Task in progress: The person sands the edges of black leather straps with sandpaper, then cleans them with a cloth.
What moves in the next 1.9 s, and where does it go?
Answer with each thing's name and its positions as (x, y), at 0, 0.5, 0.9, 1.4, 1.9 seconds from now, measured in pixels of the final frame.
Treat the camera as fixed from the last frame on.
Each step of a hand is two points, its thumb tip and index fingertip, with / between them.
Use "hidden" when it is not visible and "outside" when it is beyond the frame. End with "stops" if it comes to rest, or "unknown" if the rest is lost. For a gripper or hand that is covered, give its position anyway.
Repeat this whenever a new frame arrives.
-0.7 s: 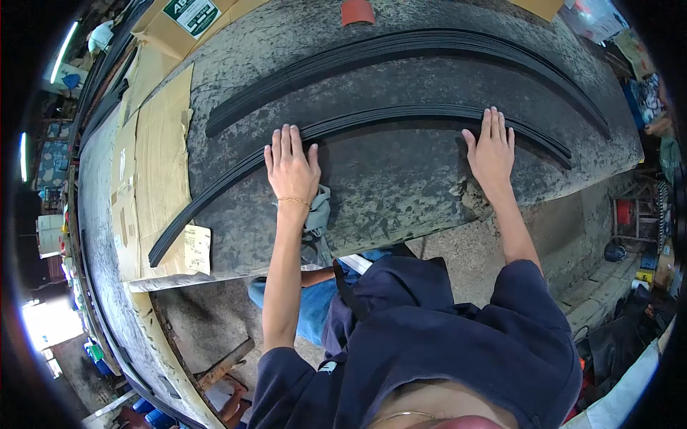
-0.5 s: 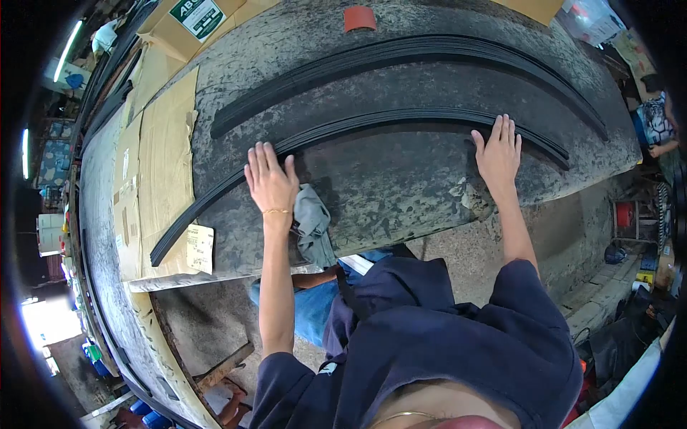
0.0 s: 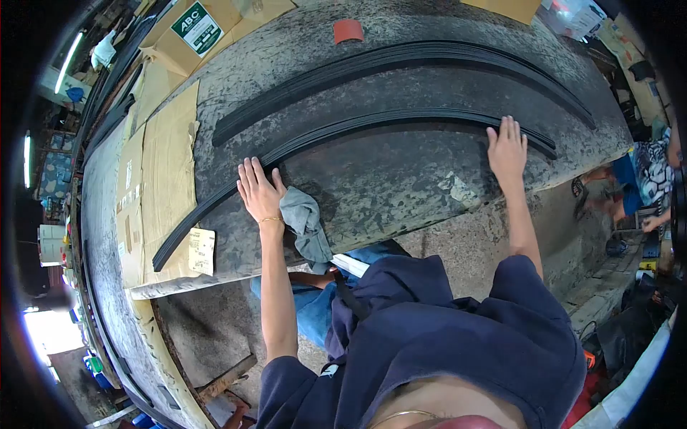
thinner bundle of black straps: (370, 120) (377, 116) (360, 125) (353, 128) (337, 135)
left hand: (274, 169)/(252, 157) (245, 175)/(241, 162) (363, 146)/(343, 119) (363, 138)/(355, 120) (261, 168)/(244, 153)
right hand: (490, 130)/(504, 117) (506, 127)/(509, 116) (399, 137)/(399, 109) (405, 126)/(395, 106) (388, 136)/(380, 111)

